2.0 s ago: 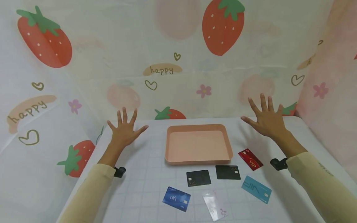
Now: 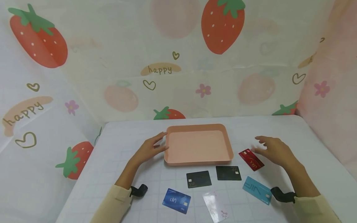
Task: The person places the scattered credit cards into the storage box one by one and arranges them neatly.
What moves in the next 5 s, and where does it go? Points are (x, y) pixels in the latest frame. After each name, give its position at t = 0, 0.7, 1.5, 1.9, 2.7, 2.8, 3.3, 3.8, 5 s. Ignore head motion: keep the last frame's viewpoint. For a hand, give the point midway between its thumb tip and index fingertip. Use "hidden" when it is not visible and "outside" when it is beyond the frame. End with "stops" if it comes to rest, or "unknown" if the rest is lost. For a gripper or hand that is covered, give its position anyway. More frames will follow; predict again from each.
red VIP card: (252, 160) (251, 159) (250, 159) (249, 159) (249, 155) (249, 155) (251, 153) (253, 142) (232, 139)
right hand: (246, 143) (247, 157) (247, 159) (247, 158) (245, 155) (245, 155) (247, 151) (248, 140) (230, 134)

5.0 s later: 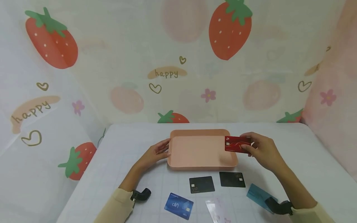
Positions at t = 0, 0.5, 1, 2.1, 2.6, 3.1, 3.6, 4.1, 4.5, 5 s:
red VIP card: (238, 144) (228, 140) (215, 140) (190, 141) (184, 141) (182, 141) stops
right hand: (234, 139) (225, 136) (211, 136) (187, 136) (183, 136) stops

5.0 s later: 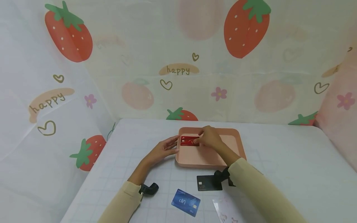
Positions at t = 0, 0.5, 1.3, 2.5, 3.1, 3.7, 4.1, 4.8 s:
light blue VIP card: (271, 201) (271, 201) (271, 201) (271, 200) (271, 200) (270, 199) (270, 199) (268, 190)
right hand: (194, 136) (200, 138) (224, 152) (263, 192) (266, 200) (264, 198) (263, 194) (262, 182)

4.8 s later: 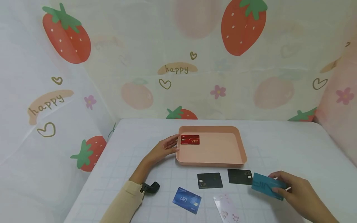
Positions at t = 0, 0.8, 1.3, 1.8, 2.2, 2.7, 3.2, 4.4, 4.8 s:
light blue VIP card: (268, 186) (257, 163) (248, 149) (234, 141) (226, 136) (219, 137) (214, 137) (209, 138) (209, 138)
right hand: (262, 179) (250, 155) (243, 142) (230, 135) (223, 131) (216, 131) (211, 131) (209, 133) (208, 133)

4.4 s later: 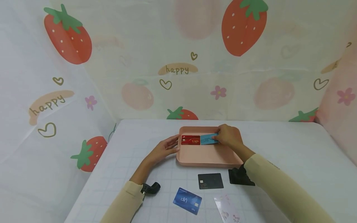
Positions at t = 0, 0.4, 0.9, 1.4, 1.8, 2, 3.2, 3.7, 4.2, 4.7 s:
right hand: (209, 134) (209, 134) (210, 133) (210, 132) (211, 131) (213, 133) (239, 162) (240, 171) stops

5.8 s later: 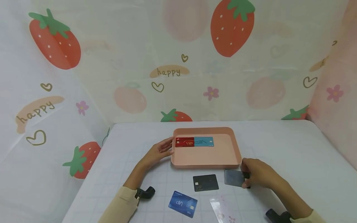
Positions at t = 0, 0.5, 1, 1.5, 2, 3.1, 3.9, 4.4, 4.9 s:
black card: (237, 178) (237, 178) (237, 178) (238, 179) (241, 183) (235, 172) (235, 153) (228, 145) (225, 141)
right hand: (236, 175) (235, 175) (236, 174) (238, 173) (239, 176) (232, 164) (232, 147) (226, 139) (223, 135)

